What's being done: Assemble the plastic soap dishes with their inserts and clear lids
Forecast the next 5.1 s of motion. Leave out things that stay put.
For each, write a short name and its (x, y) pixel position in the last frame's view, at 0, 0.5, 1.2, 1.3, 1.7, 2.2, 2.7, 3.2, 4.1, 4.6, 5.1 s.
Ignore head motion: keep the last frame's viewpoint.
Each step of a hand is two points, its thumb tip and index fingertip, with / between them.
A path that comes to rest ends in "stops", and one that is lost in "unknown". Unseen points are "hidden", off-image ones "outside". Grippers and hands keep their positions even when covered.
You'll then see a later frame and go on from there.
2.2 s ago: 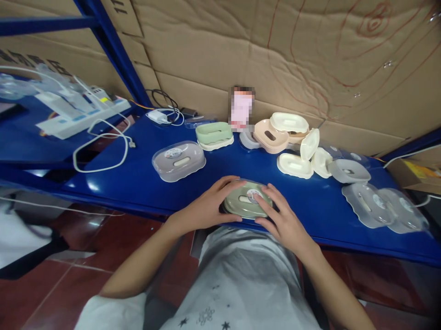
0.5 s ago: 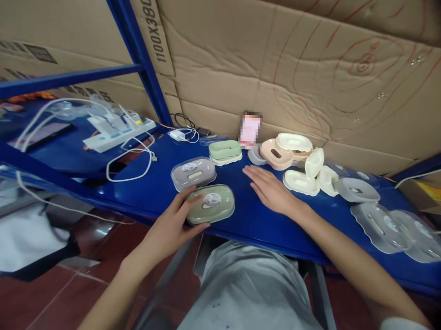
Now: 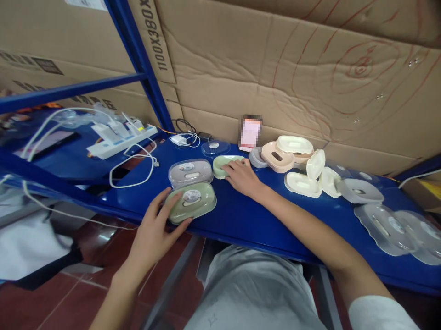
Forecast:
large green soap dish with clear lid: (192, 202) (192, 189) stops
small green soap dish with cream base: (229, 167) (263, 210) (266, 211) (265, 210) (264, 210) (264, 214) (263, 213) (264, 220) (263, 227) stops
clear lid with sticker: (215, 147) (215, 147) (215, 147) (215, 147) (215, 147) (215, 147) (215, 147) (226, 165) (264, 222) stops
left hand: (189, 217)/(183, 194) (208, 212)/(202, 189) (251, 227)/(258, 220) (252, 227)/(257, 220) (254, 226)/(257, 217) (255, 230)/(255, 223) (256, 231)/(256, 224) (257, 242)/(255, 231) (257, 244)/(262, 210) (257, 246)/(259, 209) (258, 245)/(257, 210)
right hand: (227, 176)/(222, 169) (277, 240)/(271, 216) (284, 232)/(277, 223) (283, 232)/(274, 220) (284, 229)/(274, 211) (278, 235)/(271, 221) (231, 167)/(220, 157) (225, 175)/(224, 163) (262, 244)/(260, 220) (261, 243)/(256, 218) (263, 244)/(262, 220)

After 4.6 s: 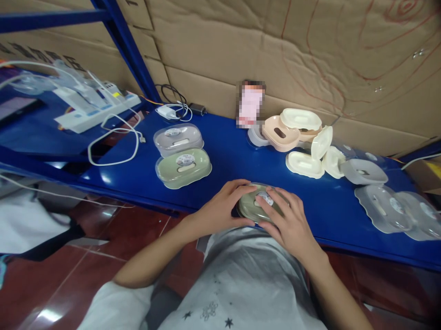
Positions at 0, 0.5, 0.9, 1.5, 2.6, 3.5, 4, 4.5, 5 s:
small green soap dish with cream base: (260, 206) (262, 206) (264, 207) (225, 147) (223, 140) stops
clear lid with sticker: (263, 201) (263, 200) (264, 201) (225, 142) (221, 134) stops
large pink slotted insert: (280, 134) (280, 134) (280, 134) (280, 134) (267, 187) (263, 189) (265, 191) (262, 192) (259, 186)
cream soap dish base: (300, 119) (300, 119) (300, 119) (300, 119) (280, 161) (256, 210) (257, 206) (262, 207) (259, 201)
gray slotted insert: (257, 136) (257, 136) (257, 136) (257, 136) (257, 136) (257, 136) (257, 136) (257, 136) (266, 134)
left hand: (255, 225)/(258, 189) (256, 225)/(257, 191) (256, 221)/(259, 188) (190, 172)/(183, 150) (250, 204)/(256, 194) (253, 212)/(256, 199) (249, 209)/(257, 188) (249, 207)/(254, 193) (247, 201)/(250, 186)
right hand: (259, 222)/(256, 199) (260, 223)/(261, 201) (266, 224)/(265, 202) (229, 165)/(228, 141) (299, 186)/(291, 169) (262, 216)/(262, 193) (270, 210)/(260, 197) (293, 195)/(288, 178) (268, 151)/(262, 141)

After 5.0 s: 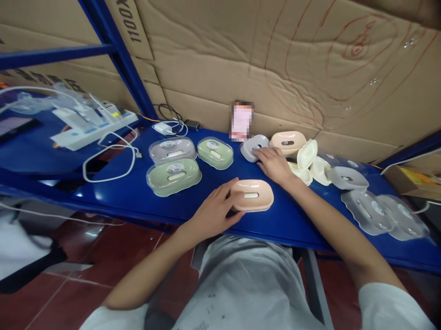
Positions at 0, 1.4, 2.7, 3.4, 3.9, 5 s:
large pink slotted insert: (252, 195) (260, 213) (248, 201) (188, 149) stops
clear lid with sticker: hidden (247, 158) (249, 197) (187, 142) stops
gray slotted insert: (255, 148) (269, 178) (269, 178) (269, 178) (258, 189) (256, 193)
cream soap dish base: (300, 174) (300, 174) (300, 174) (300, 174) (300, 174) (285, 183)
left hand: (241, 211)/(243, 196) (244, 230)/(252, 212) (242, 219)/(247, 186) (186, 160)/(170, 133) (246, 211)/(255, 192) (244, 210)/(250, 198)
right hand: (259, 162)/(253, 153) (250, 168)/(244, 151) (254, 221)/(250, 189) (276, 222)/(274, 200) (273, 210)/(267, 193) (283, 206)/(277, 190)

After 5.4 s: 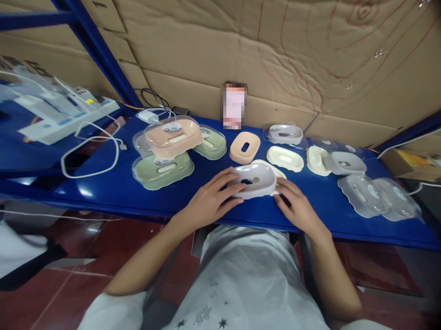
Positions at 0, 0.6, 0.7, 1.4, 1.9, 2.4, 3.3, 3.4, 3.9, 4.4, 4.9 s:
gray slotted insert: (254, 181) (256, 185) (256, 184) (255, 185) (248, 187) (249, 187) (250, 189) (248, 189) (213, 175) (210, 172) (210, 172)
cream soap dish base: (274, 178) (261, 198) (260, 199) (256, 201) (252, 203) (253, 202) hidden hidden hidden hidden hidden
clear lid with sticker: (283, 133) (283, 133) (283, 133) (283, 133) (283, 133) (282, 131) (248, 184) (246, 184) (210, 170) stops
small pink slotted insert: (245, 148) (245, 148) (245, 148) (245, 148) (245, 148) (245, 148) (245, 148) (245, 148) (245, 148) (246, 147) (281, 164)
cream soap dish base: (285, 159) (285, 159) (285, 159) (285, 159) (285, 159) (285, 159) (285, 159) (285, 159) (285, 159) (286, 165) (283, 182)
left hand: (240, 200)/(247, 188) (240, 202)/(251, 192) (240, 200)/(251, 190) (239, 199)/(247, 185) (239, 202)/(240, 190) (238, 201)/(242, 187) (241, 204)/(243, 176) (238, 203)/(239, 178) (211, 190)/(206, 176) (254, 175)/(261, 157) (263, 176)/(279, 172)
right hand: (276, 197)/(269, 190) (274, 204)/(283, 174) (273, 205)/(280, 176) (271, 203)/(266, 183) (293, 163)/(289, 147) (286, 136)/(288, 126) (263, 204)/(260, 186) (262, 204)/(259, 185) (255, 178)/(247, 162) (283, 189)/(281, 171) (287, 199)/(304, 170)

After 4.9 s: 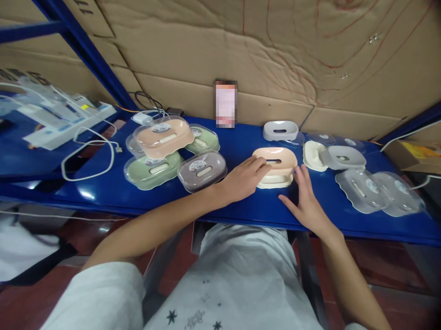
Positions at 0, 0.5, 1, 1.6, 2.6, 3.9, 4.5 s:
small pink slotted insert: (274, 161) (270, 172) (264, 175) (265, 176) (261, 167) (233, 152) (235, 153)
cream soap dish base: (276, 180) (272, 185) (268, 189) (270, 191) hidden hidden hidden
clear lid with sticker: (296, 139) (296, 139) (288, 143) (282, 152) (265, 161) (234, 148) (235, 149)
small pale gray slotted insert: (280, 130) (280, 130) (280, 130) (280, 130) (280, 130) (274, 134) (281, 176)
left hand: (255, 174)/(271, 169) (261, 185)/(265, 180) (260, 186)/(257, 178) (257, 184)/(269, 164) (253, 175)/(261, 152) (265, 179)/(267, 172) (263, 186)/(268, 181)
right hand: (281, 197)/(297, 167) (287, 186)/(281, 171) (280, 159)/(285, 149) (280, 163)/(281, 146) (269, 178)/(260, 159) (274, 152)/(277, 136) (293, 157)/(296, 153)

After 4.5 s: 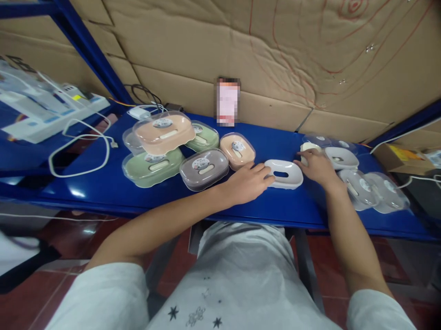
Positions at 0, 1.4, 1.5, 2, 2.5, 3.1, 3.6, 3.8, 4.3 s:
cream soap dish base: (309, 150) (287, 190) (285, 190) (283, 190) (281, 193) (281, 191) hidden hidden hidden
clear lid with sticker: (319, 141) (319, 141) (319, 141) (316, 142) (285, 154) (284, 151) (281, 170) stops
left hand: (264, 185)/(269, 180) (268, 184)/(268, 182) (269, 186)/(268, 182) (265, 188)/(267, 182) (265, 189)/(265, 183) (265, 186)/(266, 181) (264, 184)/(275, 172) stops
right hand: (293, 157)/(294, 153) (287, 156)/(285, 156) (285, 157)/(283, 156) (296, 151)/(302, 141) (285, 161)/(279, 149) (286, 161)/(284, 149) (285, 184)/(278, 166) (284, 185)/(278, 167) (280, 189)/(276, 166)

